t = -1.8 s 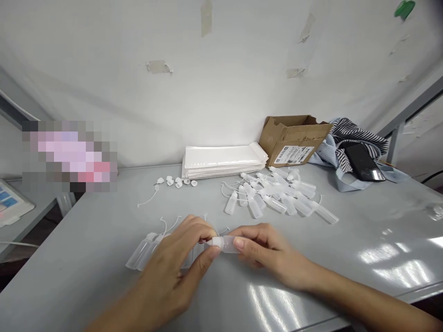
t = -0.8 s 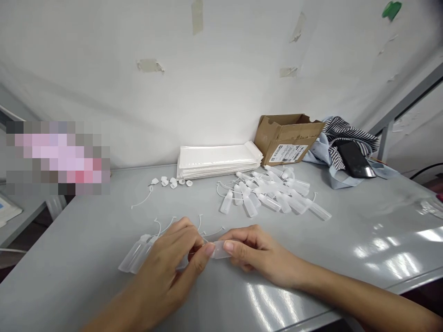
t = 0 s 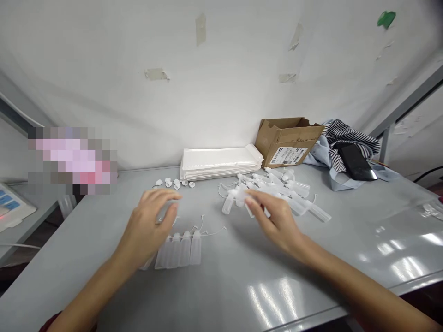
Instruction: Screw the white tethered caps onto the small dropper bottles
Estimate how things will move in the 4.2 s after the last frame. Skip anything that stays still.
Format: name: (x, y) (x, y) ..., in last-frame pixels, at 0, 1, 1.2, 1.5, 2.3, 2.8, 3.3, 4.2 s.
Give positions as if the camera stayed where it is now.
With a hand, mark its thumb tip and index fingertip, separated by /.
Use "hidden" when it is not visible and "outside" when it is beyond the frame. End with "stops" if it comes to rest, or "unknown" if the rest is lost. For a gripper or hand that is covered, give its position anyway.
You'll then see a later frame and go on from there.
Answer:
translucent dropper bottle: (196, 249) (196, 249) (195, 250) (199, 251) (207, 250) (209, 246) (210, 242) (211, 242)
white needle-tip cap: hidden hidden hidden (174, 198) (204, 220) stops
left hand: (177, 205)/(182, 200) (179, 197)/(183, 189) (179, 196)/(184, 186) (177, 198)/(182, 199) (203, 215)/(202, 212) (204, 218)/(201, 209) (203, 218)/(204, 212) (205, 222)/(204, 215)
right hand: (248, 199)/(240, 200) (185, 281)/(192, 230) (188, 274)/(191, 233) (194, 274)/(195, 236) (212, 263)/(197, 239) (216, 252)/(203, 240) (224, 242)/(208, 241) (227, 245)/(207, 244)

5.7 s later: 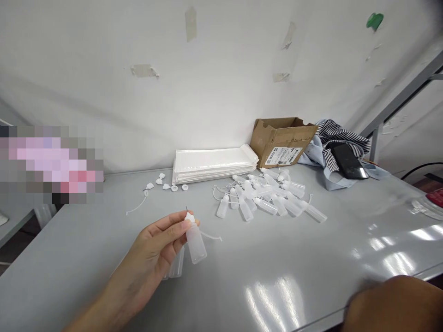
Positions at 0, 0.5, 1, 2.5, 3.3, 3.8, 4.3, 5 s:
translucent dropper bottle: (196, 244) (197, 245) (195, 238) (217, 260) (211, 250) (213, 252) (215, 255) (217, 254)
white needle-tip cap: (190, 219) (191, 219) (184, 216) (204, 247) (197, 240) (200, 241) (200, 248) (200, 250)
left hand: (192, 220)/(193, 216) (193, 221)/(194, 217) (184, 218)/(181, 211) (204, 246)/(206, 237) (196, 233)/(198, 239) (199, 243)/(203, 245) (200, 245)/(198, 259) (202, 250)/(199, 263)

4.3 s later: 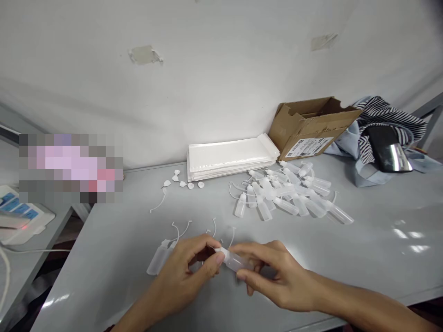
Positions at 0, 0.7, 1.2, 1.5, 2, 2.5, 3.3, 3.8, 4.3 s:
translucent dropper bottle: (238, 263) (240, 262) (243, 264) (241, 260) (260, 210) (296, 192) hidden hidden hidden
white needle-tip cap: (223, 255) (224, 257) (226, 262) (227, 262) (246, 207) (286, 179) hidden hidden hidden
white needle-tip cap: (183, 184) (183, 184) (183, 184) (183, 184) (183, 184) (183, 184) (181, 203) (189, 215) (203, 224)
left hand: (223, 254)/(222, 263) (226, 259)/(223, 267) (226, 260)/(219, 279) (225, 268)/(231, 264) (190, 218)/(193, 214) (177, 200)/(185, 190) (179, 204)/(187, 203) (193, 216)/(191, 212) (206, 230)/(209, 218)
right hand: (238, 275)/(225, 254) (240, 269)/(229, 255) (243, 275)/(232, 257) (244, 261)/(230, 258) (266, 218)/(258, 207) (282, 185)/(287, 175) (219, 261)/(214, 242) (196, 279)/(197, 241) (203, 276)/(200, 245)

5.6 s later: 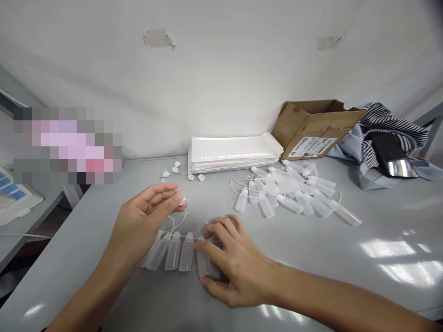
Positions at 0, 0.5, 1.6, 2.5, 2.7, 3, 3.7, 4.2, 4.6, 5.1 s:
translucent dropper bottle: (204, 259) (206, 258) (209, 242) (212, 227) (218, 221) (223, 222) (222, 223) (225, 238) (227, 235) (226, 243)
white needle-tip cap: (182, 200) (200, 218) (200, 229) (199, 218) (203, 218) (208, 222) (206, 221) (209, 229) (210, 225) (211, 238)
left hand: (182, 195)/(177, 188) (204, 211)/(201, 205) (202, 224)/(199, 226) (200, 215)/(197, 213) (203, 217)/(201, 218) (203, 226)/(210, 228) (208, 222)/(205, 220) (209, 224)/(209, 223) (208, 226)/(209, 220) (211, 239)/(218, 240)
right hand: (205, 278)/(197, 250) (211, 266)/(200, 248) (223, 250)/(203, 246) (229, 244)/(218, 233) (233, 234)/(222, 219) (229, 218)/(221, 217) (229, 215)/(224, 226) (222, 249)/(210, 219) (225, 245)/(208, 218) (223, 244)/(214, 239)

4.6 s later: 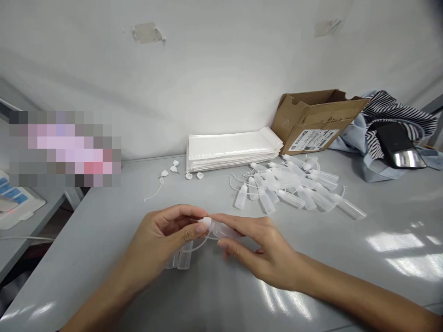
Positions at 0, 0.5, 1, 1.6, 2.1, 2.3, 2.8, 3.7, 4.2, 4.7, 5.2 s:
translucent dropper bottle: (225, 232) (224, 241) (231, 245) (227, 239) (228, 239) (227, 240) (228, 236) (225, 238) (231, 238) (232, 235) (233, 249)
white needle-tip cap: (206, 223) (208, 235) (212, 236) (209, 230) (208, 232) (209, 234) (209, 230) (210, 236) (215, 238) (218, 231) (216, 244)
left hand: (205, 224)/(206, 218) (208, 237)/(215, 238) (206, 239)/(222, 233) (210, 224)/(205, 251) (207, 220)/(202, 251) (210, 226)/(208, 245) (210, 227)/(212, 237) (213, 223)/(210, 236) (218, 232)/(212, 242) (217, 228)/(214, 243) (218, 233)/(204, 263)
right hand: (222, 243)/(205, 216) (220, 242)/(212, 237) (225, 231)/(212, 242) (224, 247)/(207, 228) (223, 247)/(208, 232) (222, 250)/(208, 234) (224, 243)/(213, 229) (222, 232)/(212, 235) (222, 222)/(228, 245) (227, 226)/(223, 233) (227, 253)/(217, 246)

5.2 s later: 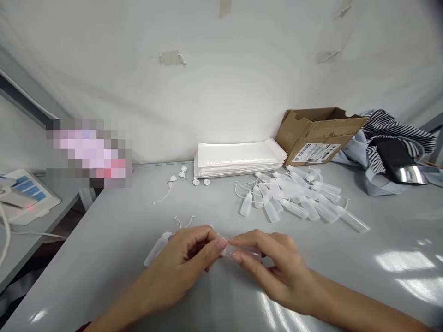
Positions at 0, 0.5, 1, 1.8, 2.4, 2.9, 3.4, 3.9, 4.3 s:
translucent dropper bottle: (242, 253) (255, 228) (265, 198) (267, 228) stops
white needle-tip cap: (225, 248) (235, 221) (253, 221) (278, 220) stops
translucent dropper bottle: (192, 263) (192, 263) (192, 263) (192, 263) (197, 264) (215, 255) (215, 255) (215, 252) (214, 237)
white needle-tip cap: (196, 182) (196, 182) (196, 182) (196, 186) (181, 197) (198, 208) (211, 228) (210, 226) (206, 217)
left hand: (227, 237)/(213, 266) (213, 221)/(206, 242) (185, 197)/(184, 202) (193, 198)/(204, 190) (184, 198)/(188, 195) (203, 209)/(199, 202) (213, 219)/(209, 222) (211, 219)/(210, 217) (205, 213)/(204, 206)
right hand: (236, 256)/(227, 249) (244, 229)/(243, 228) (271, 205)/(257, 194) (187, 290)/(191, 243) (196, 275)/(191, 245) (226, 264)/(213, 239) (229, 266)/(213, 259) (233, 256)/(218, 259) (238, 248)/(218, 252)

